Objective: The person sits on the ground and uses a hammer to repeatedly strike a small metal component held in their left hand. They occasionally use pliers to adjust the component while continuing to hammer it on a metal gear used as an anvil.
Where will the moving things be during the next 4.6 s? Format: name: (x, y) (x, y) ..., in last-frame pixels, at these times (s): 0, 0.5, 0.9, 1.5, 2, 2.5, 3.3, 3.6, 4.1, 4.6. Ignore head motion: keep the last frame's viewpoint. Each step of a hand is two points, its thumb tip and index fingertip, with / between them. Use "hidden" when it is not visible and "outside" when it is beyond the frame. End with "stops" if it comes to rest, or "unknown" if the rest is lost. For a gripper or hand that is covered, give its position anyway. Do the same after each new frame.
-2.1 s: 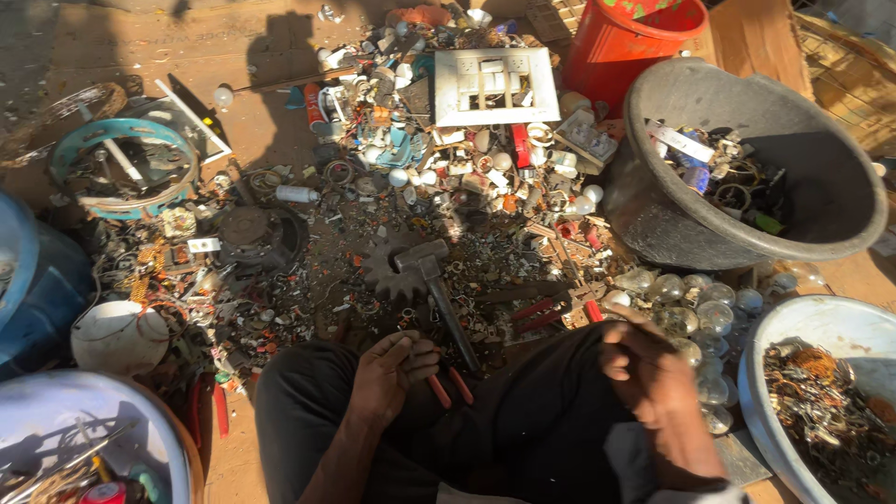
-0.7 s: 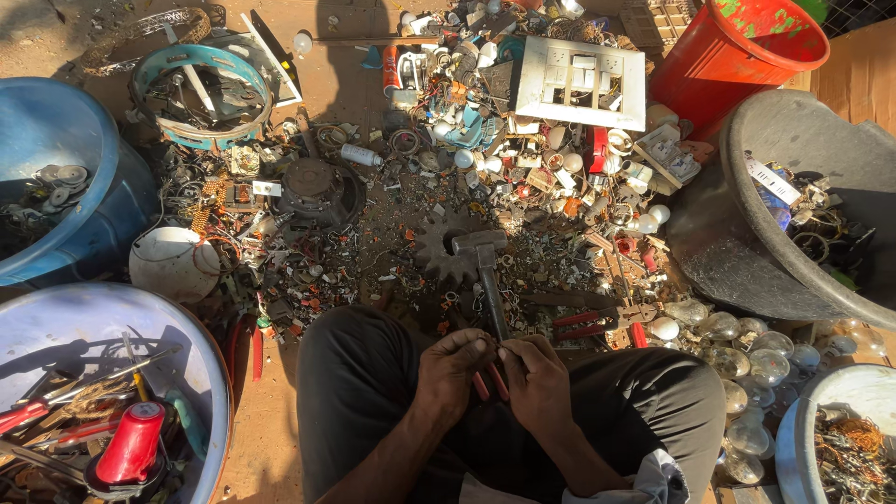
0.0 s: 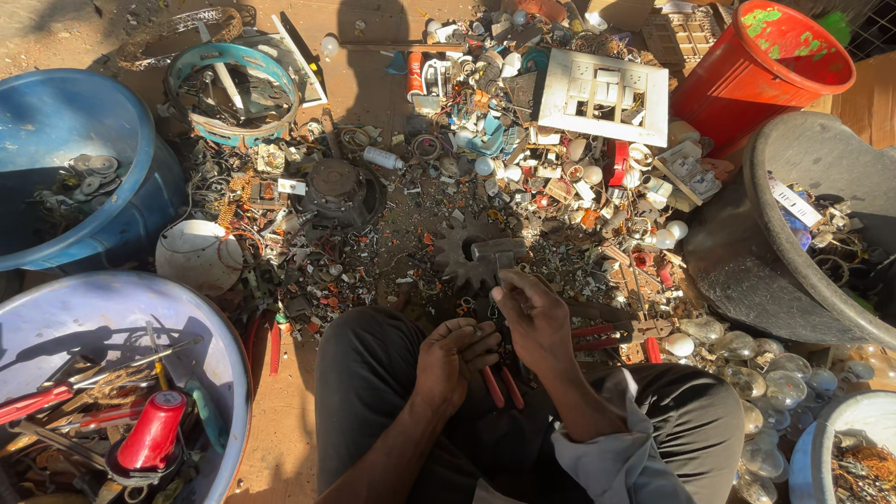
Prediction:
small dark metal component: hidden hidden hidden hidden (522, 202) (513, 239) (494, 311) (483, 302) (379, 231) (353, 228)
tiny scrap metal piece: (496, 305) (705, 352) hidden hidden hidden hidden hidden hidden hidden hidden
left hand: (466, 329)/(472, 324) (466, 316)/(473, 313) (465, 272)/(458, 266) (469, 277)/(458, 271) (474, 278)/(465, 277) (474, 278)/(465, 277) (499, 292)/(501, 281) (478, 284)/(482, 283) (383, 230)/(386, 228) (343, 216)/(348, 212)
right hand: (503, 298)/(505, 286) (714, 365)/(701, 349) (842, 371)/(842, 372) (551, 226)/(568, 209) (550, 200)/(548, 195) (537, 224)/(540, 215) (506, 305)/(498, 301) (492, 314)/(487, 309) (495, 320)/(515, 302) (491, 315)/(509, 303)

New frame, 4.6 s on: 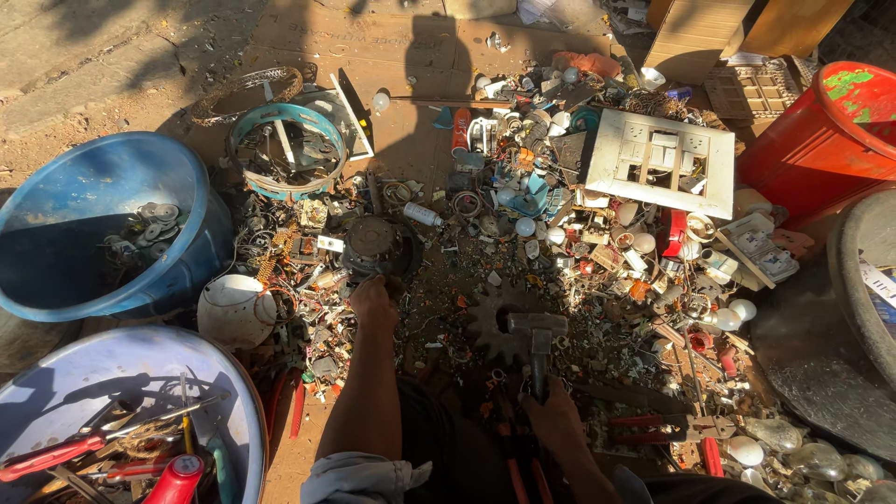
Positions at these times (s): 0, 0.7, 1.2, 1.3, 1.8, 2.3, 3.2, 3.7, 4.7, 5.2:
metal hammer: (539, 357) (544, 359) (522, 356) (518, 355) (513, 355) (689, 416) (524, 351) (518, 334) (691, 345) (579, 319)
small dark metal component: (391, 287) (475, 321) (480, 337) (479, 336) (481, 333) (483, 340) (475, 352) (480, 336) (482, 342) (484, 345)
left hand: (382, 275)/(387, 272) (472, 328)/(470, 324) (479, 345)/(468, 335) (481, 346)/(467, 335) (475, 345)/(462, 335) (477, 345)/(467, 346) (475, 342)/(466, 342) (481, 342)/(466, 356) (470, 354)/(466, 352) (467, 354)/(463, 354)
right hand: (523, 396)/(544, 382) (536, 370)/(526, 380) (513, 377)/(526, 378) (507, 375)/(521, 381) (508, 371)/(524, 389) (650, 419)/(639, 381) (528, 369)/(534, 376) (522, 359)/(525, 370) (608, 356)/(589, 350) (571, 355)/(568, 362)

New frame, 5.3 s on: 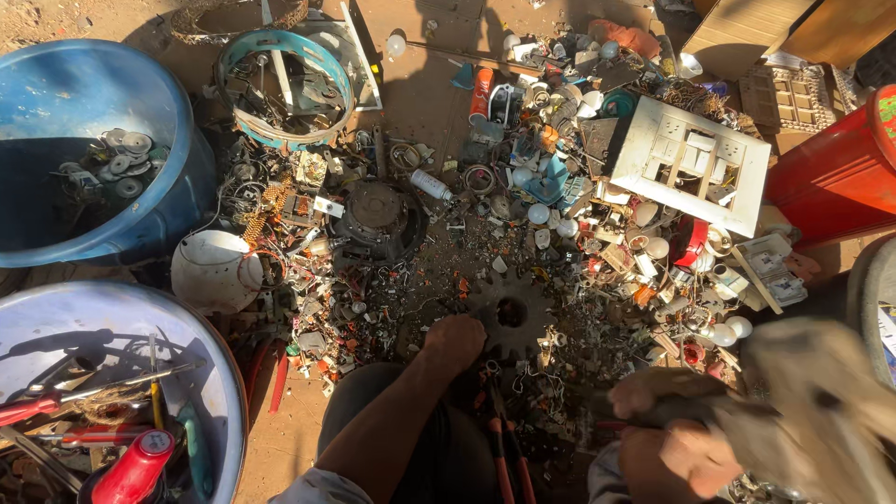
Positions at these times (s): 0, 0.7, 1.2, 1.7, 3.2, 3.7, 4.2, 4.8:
metal hammer: (777, 417) (623, 351) (540, 329) (515, 323) (531, 334) (559, 385) (584, 426) (584, 426)
red and black handled pliers: (503, 434) (503, 434) (503, 434) (503, 434) (503, 434) (503, 434) (530, 439) (509, 439)
small dark metal component: (486, 332) (485, 333) (479, 334) (481, 323) (481, 326) (493, 344) (491, 386) (489, 409)
left hand: (469, 344)/(463, 342) (471, 338)/(465, 343) (469, 335)/(464, 342) (472, 340)/(469, 345) (471, 340)/(464, 341) (498, 339)/(496, 341) (480, 360)/(485, 364) (470, 389)/(469, 398)
right hand: (670, 406)/(661, 383) (593, 384)/(582, 377) (541, 364)/(540, 378) (519, 365)/(530, 381) (532, 356)/(537, 385) (532, 398)/(553, 397) (533, 465)/(534, 466) outside/(522, 487)

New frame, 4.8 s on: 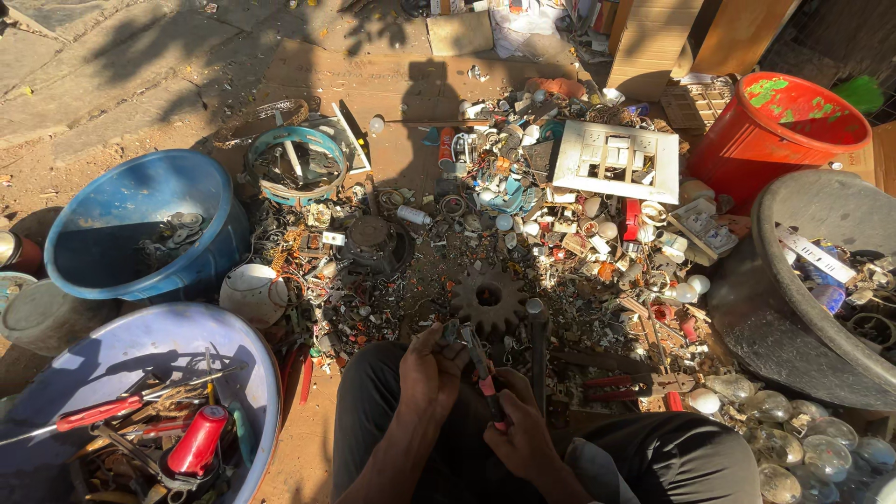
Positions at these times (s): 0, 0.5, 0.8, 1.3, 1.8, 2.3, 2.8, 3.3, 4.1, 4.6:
red and black handled pliers: (484, 378) (482, 383) (485, 396) (475, 418) (481, 401) (489, 402) (518, 374) (505, 380) (477, 396) (481, 400)
small dark metal component: (452, 339) (460, 354) (446, 354) (427, 373) (443, 362) (465, 359) (464, 357) (444, 342) (435, 323) (447, 324)
left hand: (436, 326)/(436, 333) (435, 328)/(438, 347) (431, 326)/(431, 363) (420, 347)/(435, 372) (437, 336)/(442, 368) (452, 345)/(460, 369) (456, 341)/(472, 347) (441, 326)/(454, 332) (427, 314)/(426, 307) (433, 310)/(446, 316)
right hand: (491, 425)/(491, 399) (490, 428)/(495, 401) (494, 448)/(479, 411) (503, 467)/(476, 441) (492, 454)/(474, 407) (486, 449)/(482, 432) (513, 418)/(514, 411) (510, 425)/(498, 404) (481, 443)/(479, 426) (493, 445)/(488, 425)

